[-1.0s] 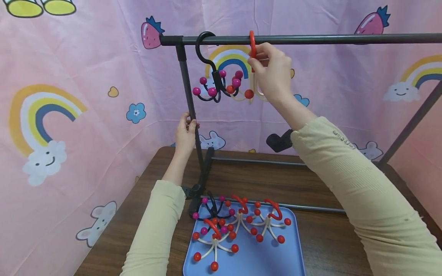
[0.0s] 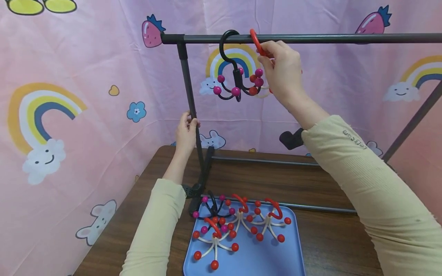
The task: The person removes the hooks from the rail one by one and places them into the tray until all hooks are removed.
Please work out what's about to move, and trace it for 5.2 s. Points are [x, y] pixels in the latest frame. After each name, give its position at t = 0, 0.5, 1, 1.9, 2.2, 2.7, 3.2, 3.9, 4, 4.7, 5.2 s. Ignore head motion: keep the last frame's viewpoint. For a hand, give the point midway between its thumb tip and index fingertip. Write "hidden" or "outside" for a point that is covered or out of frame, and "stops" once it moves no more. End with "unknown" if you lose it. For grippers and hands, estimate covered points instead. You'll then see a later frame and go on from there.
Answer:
red and cream multi-prong hook: [268, 75] [277, 63] [284, 79] [296, 80] [287, 100] [276, 131] [271, 158] [259, 212] [259, 220] [250, 243] [247, 251]
right hand: [250, 52] [261, 40] [278, 54] [297, 60] [289, 83] [277, 116] [269, 143] [257, 197] [255, 204] [245, 234] [241, 247]

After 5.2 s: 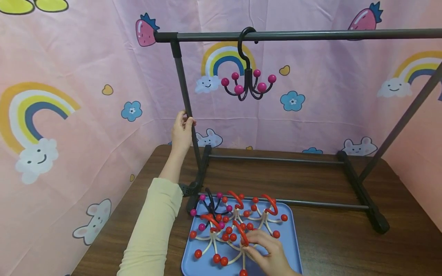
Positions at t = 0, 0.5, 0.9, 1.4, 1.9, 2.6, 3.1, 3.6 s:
black multi-prong hook with pink balls: [248, 77] [248, 77] [248, 77] [248, 77] [248, 77] [251, 75] [263, 65] hidden
right hand: [237, 244] [238, 246] [249, 197] [256, 108] [239, 55] [241, 51] [255, 38] unknown

